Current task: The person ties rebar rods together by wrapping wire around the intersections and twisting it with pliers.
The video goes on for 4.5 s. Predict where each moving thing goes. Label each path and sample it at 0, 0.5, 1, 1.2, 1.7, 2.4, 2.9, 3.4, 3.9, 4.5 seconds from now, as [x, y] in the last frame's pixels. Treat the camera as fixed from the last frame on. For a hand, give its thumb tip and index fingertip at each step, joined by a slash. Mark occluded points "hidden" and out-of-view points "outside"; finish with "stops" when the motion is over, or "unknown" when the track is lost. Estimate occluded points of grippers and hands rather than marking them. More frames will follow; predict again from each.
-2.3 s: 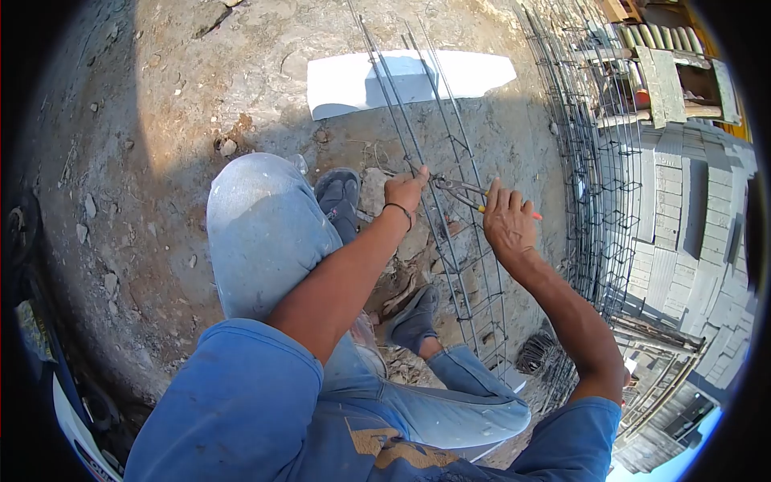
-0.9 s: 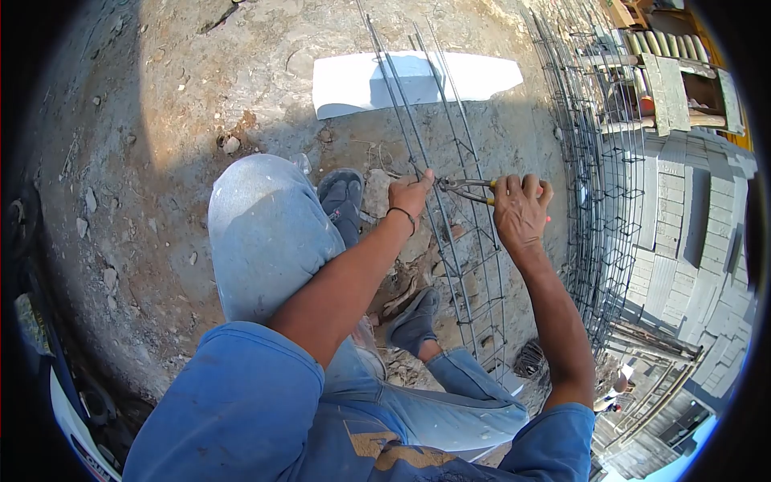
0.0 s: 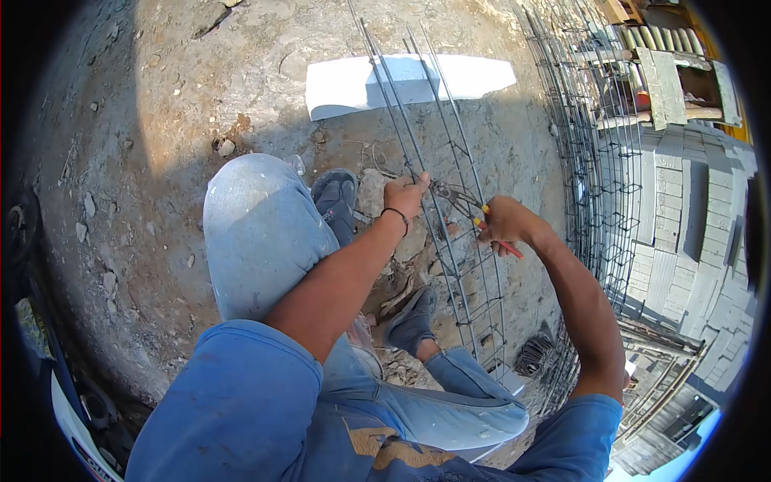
red-handled pliers: [477, 213] [473, 212] [470, 215] [475, 209] [474, 206] [473, 211] [471, 209] [477, 198] [449, 248] [455, 319]
left hand: [427, 175]/[426, 189] [426, 169]/[423, 189] [424, 168]/[420, 188] [426, 170]/[418, 183] [425, 171]/[419, 189] [424, 170]/[415, 189] [426, 170]/[418, 189] [427, 170]/[420, 191] [427, 167]/[420, 182] [469, 296]/[475, 300]
right hand: [480, 245]/[489, 238] [475, 219]/[484, 228] [470, 212]/[480, 237] [476, 221]/[494, 219] [470, 213]/[484, 231] [465, 235]/[488, 233] [468, 214]/[481, 232] [483, 209]/[499, 195] [453, 255]/[441, 274] [480, 347]/[465, 335]

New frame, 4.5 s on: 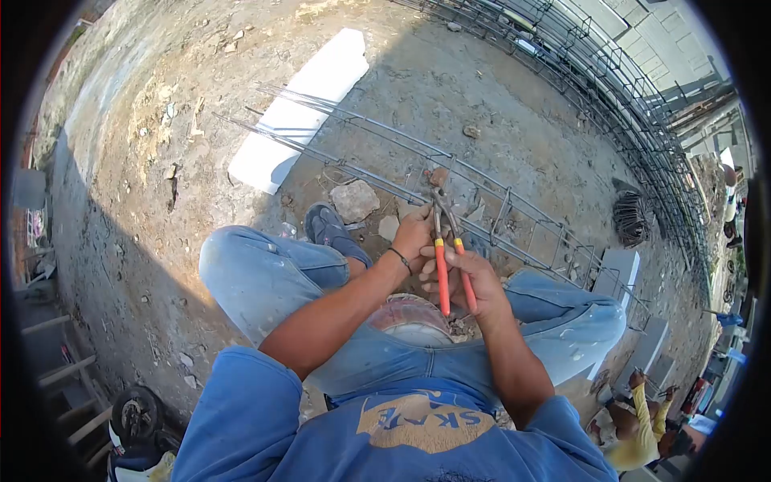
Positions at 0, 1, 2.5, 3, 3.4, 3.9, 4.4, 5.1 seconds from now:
red-handled pliers: [448, 243] [532, 231] stops
piece of tie wire: hidden hidden hidden [401, 132] [363, 116] [365, 118] stops
left hand: [440, 214]/[449, 213] [412, 141]/[419, 150] [323, 140]/[331, 139] [358, 135]/[360, 140] [357, 121]/[360, 123] [354, 120]/[359, 122] [360, 121]/[366, 120] [356, 117]/[361, 116]
right hand: [460, 250]/[435, 250] [532, 248]/[549, 238] [408, 184]/[405, 179] [403, 127]/[402, 128] [360, 109]/[365, 114] [368, 105]/[371, 109] [375, 125]/[375, 117] [368, 126]/[375, 114]

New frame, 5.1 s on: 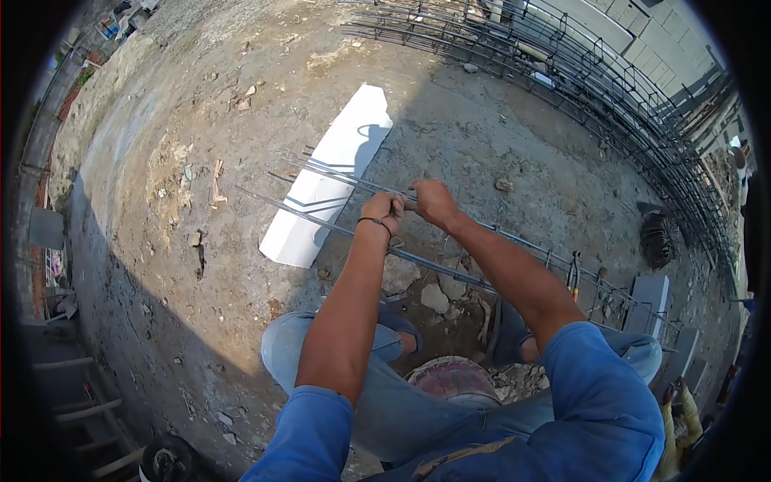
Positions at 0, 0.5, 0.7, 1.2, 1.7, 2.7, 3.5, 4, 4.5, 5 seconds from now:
left hand: [394, 195]/[399, 193] [394, 196]/[400, 196] [394, 196]/[399, 196] [382, 185]/[396, 193] [390, 187]/[397, 199] [403, 194]/[399, 202] stops
right hand: [408, 204]/[413, 190] [407, 199]/[403, 187] [410, 189]/[408, 180] [409, 198]/[404, 185] [402, 186]/[404, 181] [407, 192]/[405, 186] stops

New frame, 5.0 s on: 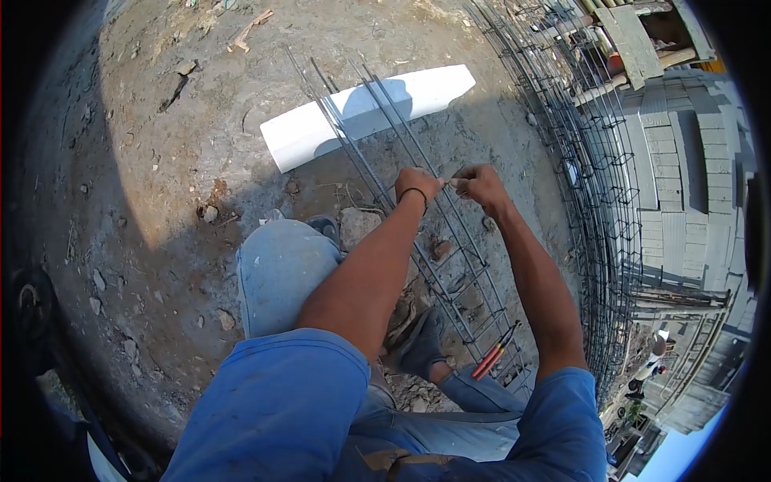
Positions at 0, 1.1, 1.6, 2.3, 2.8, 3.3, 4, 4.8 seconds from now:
red-handled pliers: [498, 348] [530, 318] [494, 191] [490, 181] [492, 179] [490, 179] [484, 191] [490, 202]
right hand: [451, 183]/[455, 183] [520, 318]/[524, 321] [504, 199]/[494, 186] [498, 178]/[489, 172] [498, 177]/[493, 174] [497, 178]/[493, 175] [487, 210]/[498, 211] [495, 226]/[497, 216]

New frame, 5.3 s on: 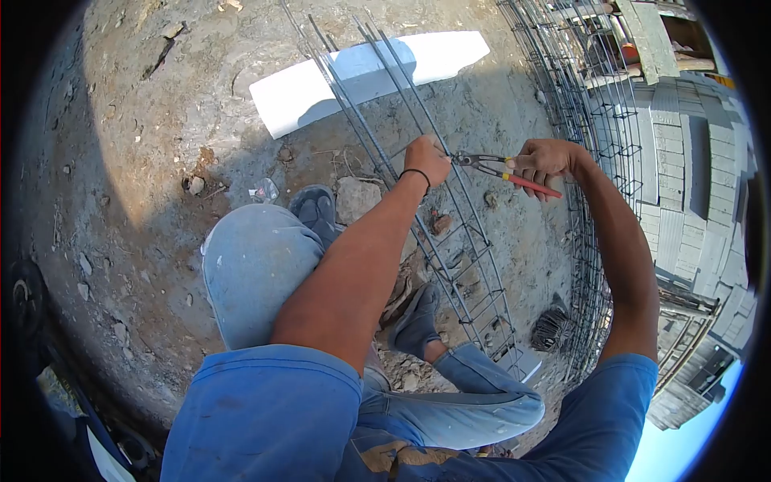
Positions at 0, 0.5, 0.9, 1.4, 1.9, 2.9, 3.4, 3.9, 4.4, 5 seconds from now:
red-handled pliers: [506, 169] [506, 166] [505, 170] [505, 152] [506, 170] [492, 287] [490, 264] [522, 273] [534, 272] [510, 263]
rebar cage: [461, 253] [461, 253] [461, 253] [461, 253] [461, 253] [461, 253] [466, 250] [490, 261] [496, 256] [475, 253]
white concrete block: [366, 77] [366, 77] [366, 77] [366, 77] [366, 77] [366, 77] [366, 77] [383, 77] [394, 100] [411, 122]
left hand: [446, 158]/[441, 155] [446, 159]/[440, 155] [445, 160]/[439, 157] [446, 161]/[441, 157] [446, 161]/[442, 156] [443, 160]/[438, 155] [333, 78]/[316, 41] [302, 119]/[288, 67] [336, 169]/[323, 131] [327, 185]/[332, 138]
right hand: [512, 165]/[524, 185] [514, 192]/[521, 180] [508, 176]/[526, 188] [517, 159]/[521, 140] [516, 192]/[530, 175] [480, 283]/[475, 281] [482, 259]/[480, 256] [513, 268]/[511, 268] [527, 266]/[526, 264] [499, 256]/[496, 255]

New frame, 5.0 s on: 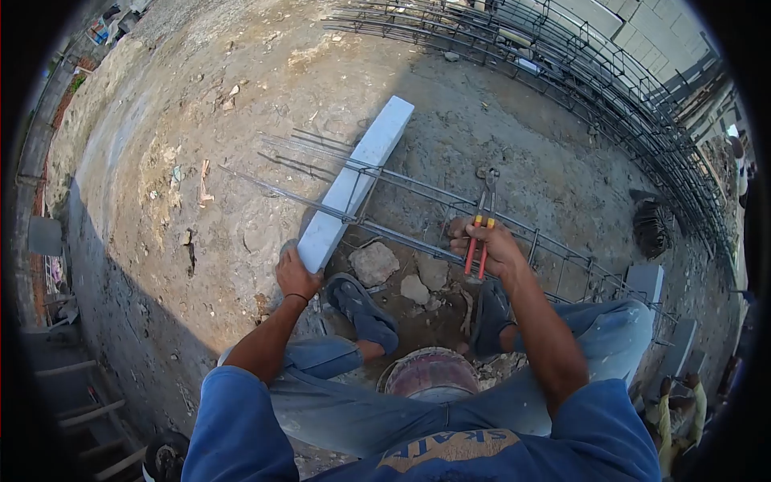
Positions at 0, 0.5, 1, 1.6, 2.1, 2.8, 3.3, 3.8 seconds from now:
red-handled pliers: [483, 222] [496, 225] [489, 227] [495, 224] [577, 222] [531, 458] [516, 438] [499, 416]
rebar cage: [467, 235] [475, 239] [480, 240] [485, 242] [566, 281] stops
white concrete block: [355, 183] [352, 184] [349, 184] [348, 185] [362, 194] [387, 178] stops
pink plastic bucket: [430, 375] [430, 375] [430, 375] [430, 375] [430, 375] [440, 374] [446, 373] [465, 404]
left hand: [319, 271]/[295, 243] [319, 271]/[294, 247] [323, 271]/[294, 246] [328, 271]/[295, 245] [388, 241]/[375, 216] [338, 295]/[334, 280] [416, 380]/[399, 368] [466, 419]/[440, 416]
right hand: [467, 225]/[463, 226] [481, 224]/[477, 225] [474, 224]/[472, 225] [480, 225]/[479, 224] [577, 216]/[559, 213] [526, 451]/[526, 454] [485, 420]/[481, 429] [495, 420]/[495, 431]

